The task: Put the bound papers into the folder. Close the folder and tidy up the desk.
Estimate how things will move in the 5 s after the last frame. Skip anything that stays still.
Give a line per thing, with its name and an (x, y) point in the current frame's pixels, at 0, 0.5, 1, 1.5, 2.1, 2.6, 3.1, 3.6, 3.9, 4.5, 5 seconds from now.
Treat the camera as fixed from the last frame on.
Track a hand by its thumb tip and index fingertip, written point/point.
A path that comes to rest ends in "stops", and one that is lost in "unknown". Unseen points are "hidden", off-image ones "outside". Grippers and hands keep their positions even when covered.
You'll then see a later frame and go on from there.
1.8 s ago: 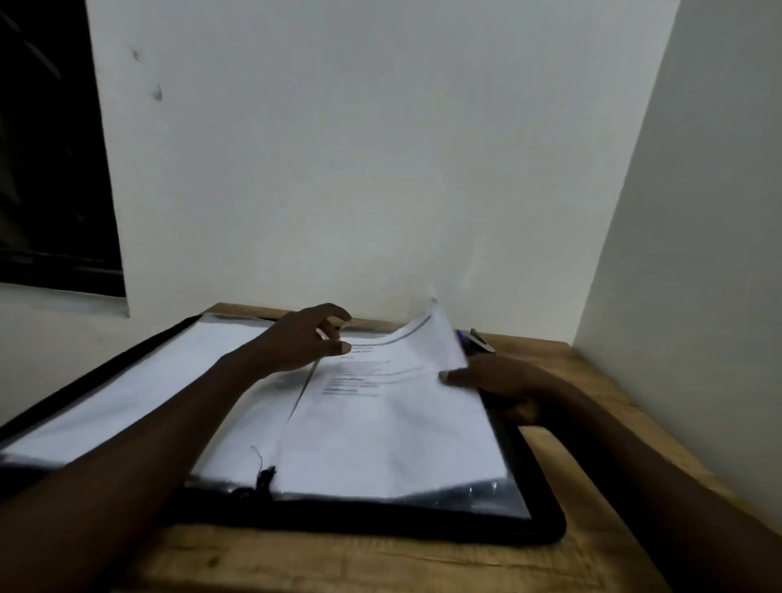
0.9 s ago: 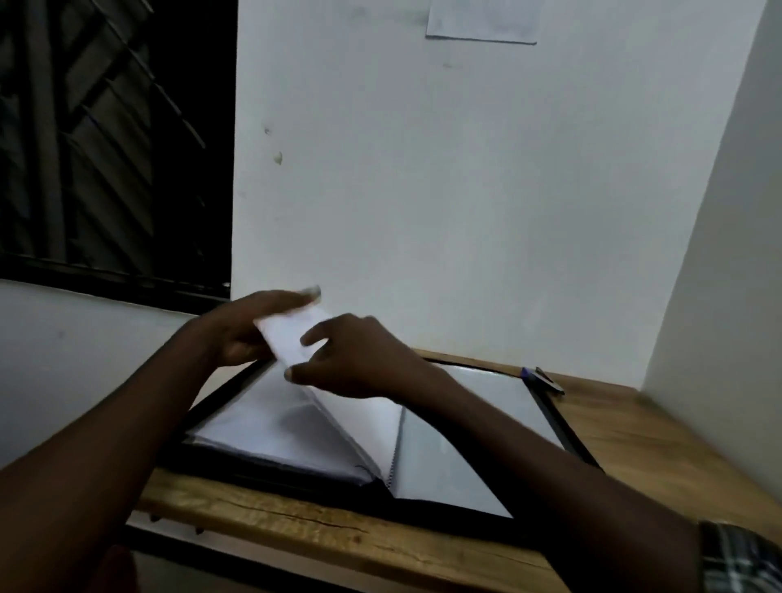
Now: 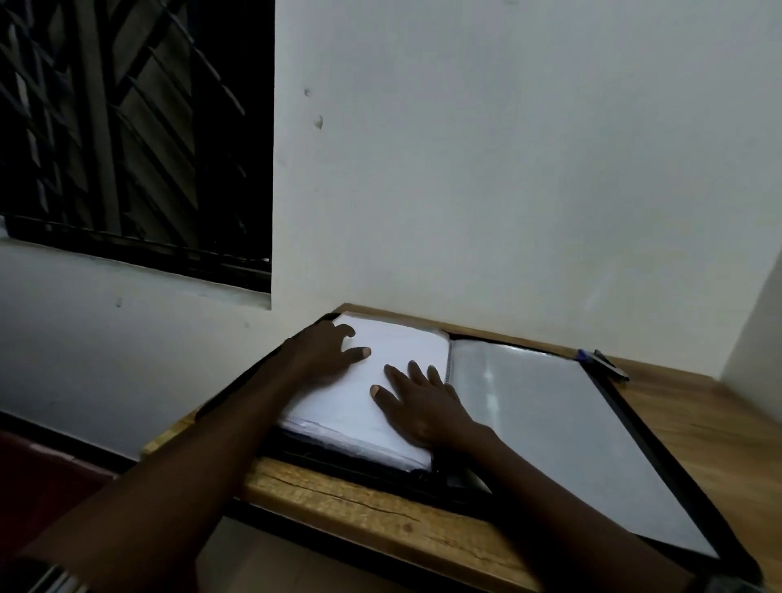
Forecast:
black zippered document folder: (450, 416) (450, 416) (454, 417) (460, 423) (502, 406) (632, 431) (626, 459) (571, 450) (550, 443) (533, 431) (570, 443)
bound white papers: (367, 389) (368, 387) (360, 386) (360, 386) (401, 346) (615, 344) hidden hidden hidden hidden hidden
left hand: (366, 348)/(351, 332) (347, 340)/(327, 336) (321, 330)/(284, 328) (325, 332)/(285, 325) (383, 199)/(337, 222) (656, 194)/(582, 242) (648, 368)/(597, 373) (606, 419)/(601, 409) (597, 420)/(579, 406) (590, 414)/(593, 404) (592, 415)/(584, 403)
right hand: (376, 386)/(389, 362) (391, 367)/(401, 357) (415, 368)/(429, 357) (397, 392)/(413, 376) (457, 306)/(452, 315) (687, 214)/(586, 269) (669, 402)/(640, 408) (630, 423)/(635, 427) (603, 408)/(606, 408) (586, 467)/(581, 450) (530, 546)/(542, 558)

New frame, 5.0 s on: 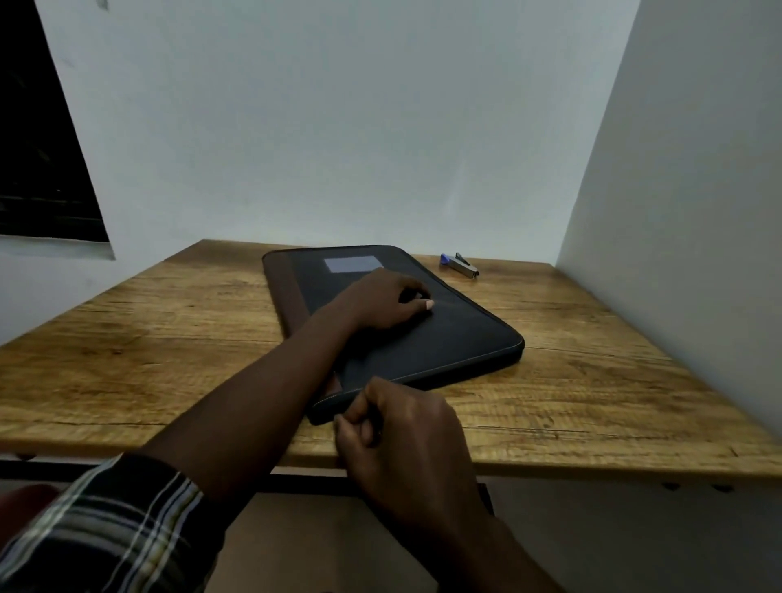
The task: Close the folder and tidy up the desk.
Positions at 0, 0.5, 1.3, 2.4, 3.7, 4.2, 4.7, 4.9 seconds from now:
black zippered document folder: (385, 324) (385, 324) (384, 325) (404, 373) (406, 334) (400, 340) (395, 347) (396, 350)
left hand: (429, 302)/(429, 295) (429, 303)/(429, 297) (429, 301)/(435, 287) (436, 323)/(458, 291) (425, 302)/(429, 281) unknown
right hand: (332, 418)/(340, 425) (330, 399)/(342, 413) (517, 344)/(517, 355) (499, 315)/(491, 318) unknown

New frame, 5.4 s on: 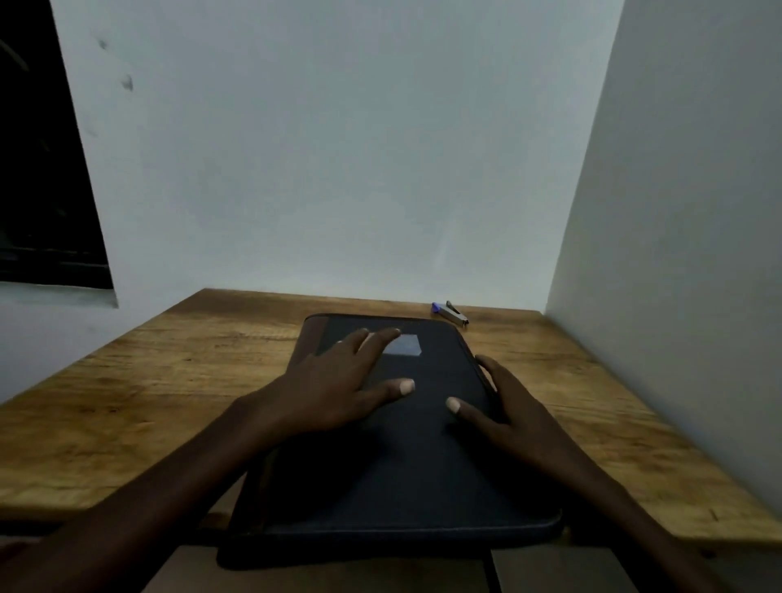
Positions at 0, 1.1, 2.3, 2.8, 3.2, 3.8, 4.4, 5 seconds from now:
black zippered document folder: (391, 422) (298, 361) (218, 344) (194, 341) (206, 338) stops
small blue and silver stapler: (450, 314) (450, 314) (450, 314) (450, 314) (450, 314) (391, 312) (323, 321) (317, 320)
left hand: (410, 387)/(399, 330) (284, 347)/(272, 343) (161, 317)/(135, 328) (307, 300)/(290, 291) (369, 318)/(355, 309) (318, 279)/(315, 297) (305, 274)/(311, 295) (308, 273)/(314, 300)
right hand: (446, 401)/(469, 349) (307, 365)/(335, 350) (220, 340)/(257, 329) (425, 322)/(442, 302) (457, 321)/(477, 311) (410, 313)/(401, 306) (330, 321)/(320, 311) (330, 315)/(331, 297)

